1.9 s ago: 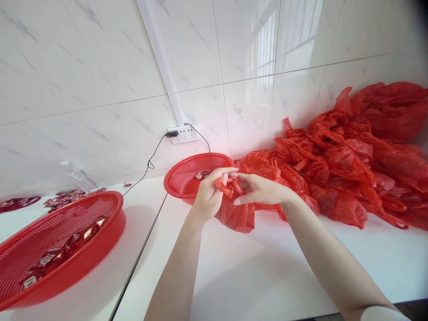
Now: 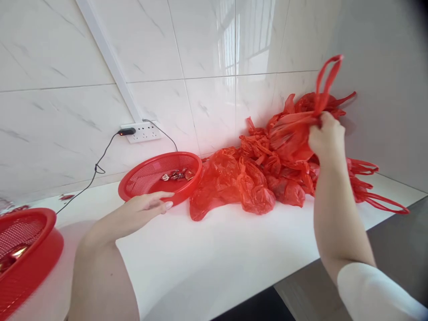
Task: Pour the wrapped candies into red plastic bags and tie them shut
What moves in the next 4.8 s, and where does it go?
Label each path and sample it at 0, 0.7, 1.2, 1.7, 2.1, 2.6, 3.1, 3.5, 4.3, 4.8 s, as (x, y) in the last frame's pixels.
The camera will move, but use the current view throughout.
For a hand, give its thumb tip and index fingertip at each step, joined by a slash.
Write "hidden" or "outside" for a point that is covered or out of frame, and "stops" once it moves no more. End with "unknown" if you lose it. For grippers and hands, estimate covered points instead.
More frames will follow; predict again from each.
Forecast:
red plastic bag: (255, 190) (255, 190) (252, 195) (191, 202) (183, 194) (197, 208) (189, 228) (190, 240) (184, 239) (184, 239)
red plastic colander basket: (160, 178) (160, 178) (160, 178) (160, 178) (160, 178) (160, 178) (160, 178) (160, 178) (159, 182) (152, 163)
bunch of wrapped candies: (177, 175) (177, 175) (177, 175) (177, 175) (177, 175) (177, 175) (177, 175) (177, 175) (170, 177) (176, 187)
left hand: (171, 206)/(175, 198) (173, 208)/(180, 201) (171, 210)/(178, 199) (188, 190)/(196, 185) (200, 186)/(206, 182) (206, 212)/(204, 208) (180, 240)/(174, 245) (178, 252)/(190, 242) (162, 204)/(165, 200) (164, 212)/(167, 206)
right hand: (317, 126)/(309, 120) (263, 147)/(258, 146) (249, 169)/(248, 161) (226, 160)/(229, 161) (204, 162)/(209, 165) (232, 170)/(226, 167) (226, 224)/(213, 219) (219, 229)/(197, 219) (193, 210)/(182, 202) (208, 187)/(203, 184)

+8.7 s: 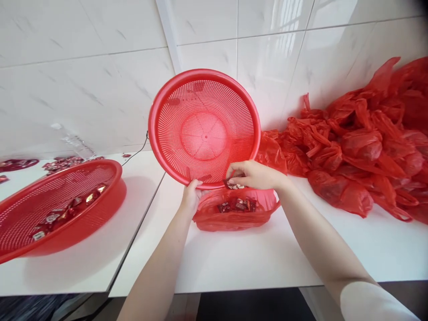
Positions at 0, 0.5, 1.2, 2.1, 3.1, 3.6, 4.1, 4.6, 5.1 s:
red plastic bag: (234, 212) (234, 212) (234, 212) (234, 212) (231, 214) (229, 179) (232, 196) (231, 191) (227, 182)
red plastic colander basket: (204, 130) (200, 116) (263, 93) outside (50, 225) stops
red plastic colander basket: (59, 208) (59, 208) (70, 205) (176, 158) (180, 151) stops
bunch of wrapped candies: (237, 205) (237, 205) (237, 205) (237, 205) (237, 205) (226, 206) hidden hidden hidden
bunch of wrapped candies: (69, 210) (69, 210) (92, 203) (184, 156) (186, 150) stops
left hand: (202, 181)/(205, 175) (183, 170)/(194, 168) (127, 182)/(134, 184) (180, 173)/(189, 175) (181, 196)/(173, 198) (164, 133)/(161, 119) (253, 171)/(253, 175) (229, 148)/(239, 156) (224, 148)/(235, 148)
right hand: (229, 181)/(228, 182) (243, 141)/(239, 146) (267, 125)/(267, 130) (117, 220)/(125, 226) (273, 193)/(269, 175) (278, 129)/(299, 88) (249, 163)/(228, 154) (253, 149)/(245, 147) (250, 147)/(248, 148)

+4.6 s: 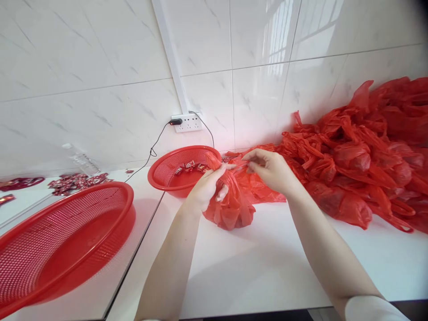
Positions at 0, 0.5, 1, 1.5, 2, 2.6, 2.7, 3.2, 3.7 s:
red plastic bag: (231, 205) (227, 196) (232, 203) (230, 199) (237, 203) (241, 202) (240, 199) (241, 187) (243, 207)
left hand: (227, 165)/(237, 171) (223, 165)/(233, 164) (230, 169)/(233, 178) (226, 190)/(229, 178) (228, 175)/(228, 170) (229, 174)/(235, 183) (225, 167)/(232, 181) (203, 163)/(206, 173) (216, 184)/(221, 186)
right hand: (250, 164)/(243, 163) (246, 164)/(245, 164) (250, 179)/(235, 170) (242, 180)/(229, 167) (234, 183)/(225, 171) (249, 163)/(248, 161) (250, 159)/(249, 157) (276, 155)/(272, 154) (269, 174)/(275, 182)

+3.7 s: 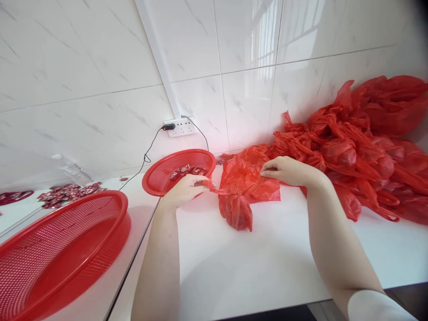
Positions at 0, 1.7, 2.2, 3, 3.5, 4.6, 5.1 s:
red plastic bag: (236, 208) (351, 134) hidden hidden hidden hidden hidden
red plastic bag: hidden (262, 164) (257, 169) (252, 137) (224, 161) (231, 201) (226, 214)
left hand: (210, 187)/(215, 189) (213, 177)/(212, 181) (229, 203)/(229, 204) (245, 218)/(240, 202) (198, 176)/(208, 168) (210, 203)/(215, 199) (222, 211)/(225, 211)
right hand: (261, 174)/(267, 181) (350, 132)/(365, 125) (263, 163)/(262, 161) (268, 138)/(268, 138) (245, 165)/(251, 162) (261, 199)/(252, 197) (238, 206)/(234, 207)

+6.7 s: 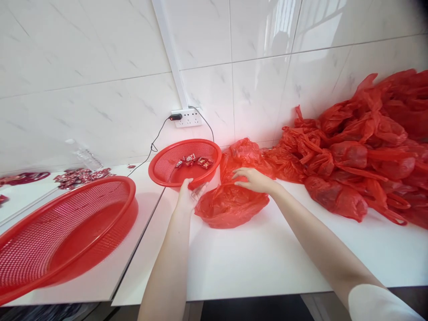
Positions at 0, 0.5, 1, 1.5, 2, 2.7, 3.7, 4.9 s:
red plastic colander basket: (185, 165) (198, 143) (227, 145) (221, 147) (212, 136) (220, 136) (205, 140) (227, 137)
bunch of wrapped candies: (193, 161) (216, 150) (222, 178) (224, 182) (219, 178) (221, 179) (231, 171) (234, 211)
left hand: (194, 180)/(199, 178) (200, 183)/(202, 178) (212, 188)/(215, 181) (210, 187)/(214, 182) (206, 184)/(206, 176) (210, 186)/(214, 178) (204, 184)/(206, 180) (214, 186)/(215, 180)
right hand: (237, 183)/(232, 181) (236, 166)/(231, 160) (224, 190)/(224, 172) (228, 178)/(227, 173) (226, 180)/(221, 177) (223, 190)/(219, 168) (232, 168)/(235, 171) (226, 186)/(223, 172)

